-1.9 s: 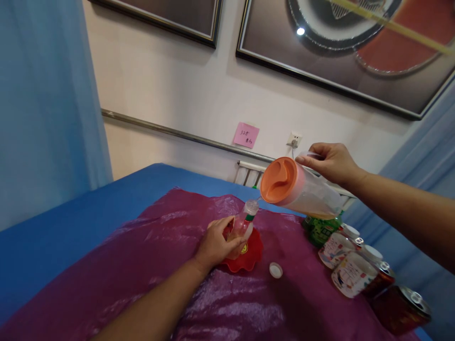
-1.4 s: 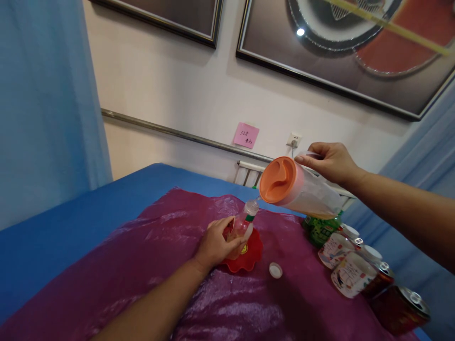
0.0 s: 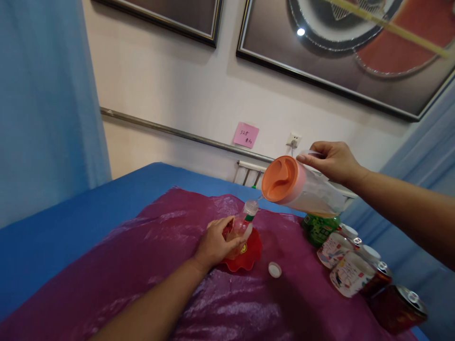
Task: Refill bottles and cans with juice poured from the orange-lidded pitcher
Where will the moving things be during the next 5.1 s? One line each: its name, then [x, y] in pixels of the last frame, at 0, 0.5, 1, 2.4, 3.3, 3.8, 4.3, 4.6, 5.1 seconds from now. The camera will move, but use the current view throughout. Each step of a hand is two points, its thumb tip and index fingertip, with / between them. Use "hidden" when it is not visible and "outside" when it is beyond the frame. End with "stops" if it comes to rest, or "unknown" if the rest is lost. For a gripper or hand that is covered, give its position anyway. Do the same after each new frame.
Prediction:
clear pitcher with orange lid: [302, 189] [302, 190] [303, 190] [303, 189] [304, 190] [303, 190] [298, 194] [291, 198] [288, 213]
right hand: [294, 157]/[319, 164] [295, 157]/[320, 164] [295, 157]/[321, 164] [295, 157]/[318, 164] [295, 157]/[321, 164] [295, 158]/[319, 164] [293, 161]/[314, 168] [292, 168]/[310, 176] [311, 197]/[312, 214]

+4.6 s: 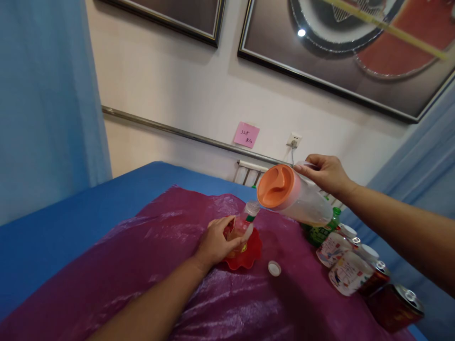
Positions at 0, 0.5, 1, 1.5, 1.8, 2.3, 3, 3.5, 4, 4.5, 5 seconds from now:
clear pitcher with orange lid: [293, 197] [290, 212] [300, 213] [310, 206] stops
white bottle cap: [274, 268] [274, 268] [274, 268] [275, 266] [269, 246] [259, 207] [265, 213] stops
right hand: [293, 168]/[311, 176] [311, 197]/[311, 213] [318, 218]/[316, 223] [276, 269]/[270, 258] [281, 239]/[275, 231] [260, 210]/[267, 207] [270, 218]/[264, 203] [272, 218]/[266, 202] [271, 218]/[264, 203] [263, 218]/[267, 207] [273, 215]/[268, 200]

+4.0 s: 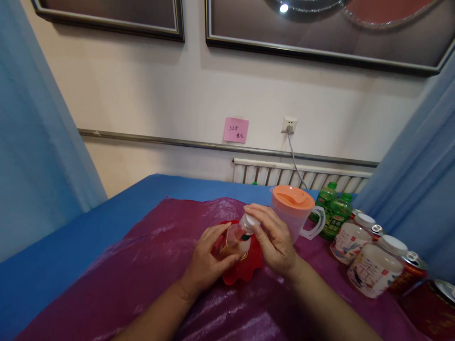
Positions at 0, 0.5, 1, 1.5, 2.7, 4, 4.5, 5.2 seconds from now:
right hand: [256, 227]/[244, 211] [248, 228]/[251, 214] [258, 224]/[250, 207] [251, 227]/[254, 204] [250, 227]/[246, 213] [244, 233]/[250, 208] [254, 221]/[252, 208] [253, 222]/[253, 209]

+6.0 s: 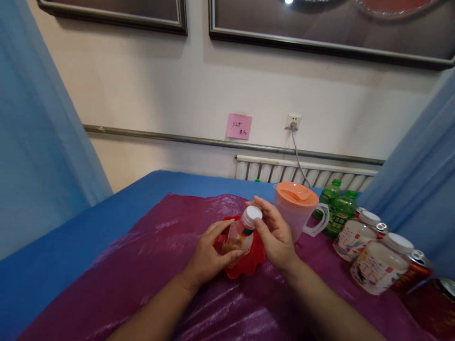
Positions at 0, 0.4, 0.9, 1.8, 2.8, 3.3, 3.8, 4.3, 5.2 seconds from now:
clear bottle with green neck label: [240, 238] [239, 238] [239, 238] [274, 225] [428, 302] [433, 306] stops
white bottle cap: [253, 214] [252, 214] [251, 213] [304, 190] outside stops
left hand: [241, 251]/[235, 223] [241, 250]/[235, 222] [241, 250]/[235, 223] [232, 232]/[227, 210] [232, 226]/[227, 213] [198, 211]/[199, 211] unknown
right hand: [254, 221]/[257, 199] [254, 220]/[258, 200] [253, 219]/[255, 206] [282, 218]/[286, 207] [415, 311]/[449, 289] outside/[217, 329] outside/[219, 333] outside/[232, 322] [316, 198]/[316, 206]

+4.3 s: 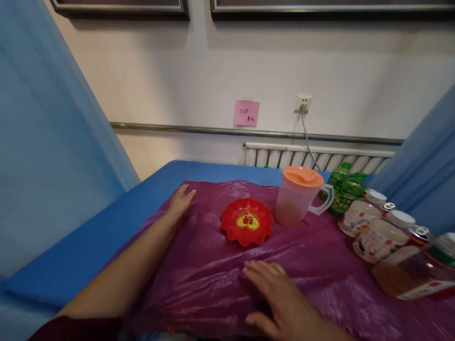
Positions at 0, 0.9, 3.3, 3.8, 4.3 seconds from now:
clear pitcher with orange lid: [297, 195] [292, 192] [291, 183] stops
left hand: [195, 188]/[192, 185] [210, 190]/[206, 186] [231, 328]/[244, 297] unknown
right hand: [252, 318]/[243, 272] [319, 179]/[319, 186] unknown

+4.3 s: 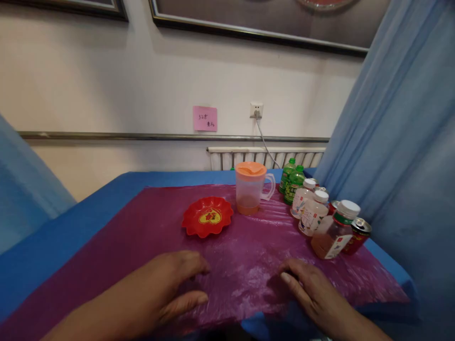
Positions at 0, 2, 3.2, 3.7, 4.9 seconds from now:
left hand: [207, 293]/[211, 278] [170, 191]/[104, 161] [180, 178]/[147, 146] [185, 178]/[160, 148] [194, 172]/[186, 154]
right hand: [282, 276]/[280, 286] [235, 179]/[268, 149] [230, 180]/[241, 147] [223, 185]/[226, 152] [203, 315]/[211, 305]

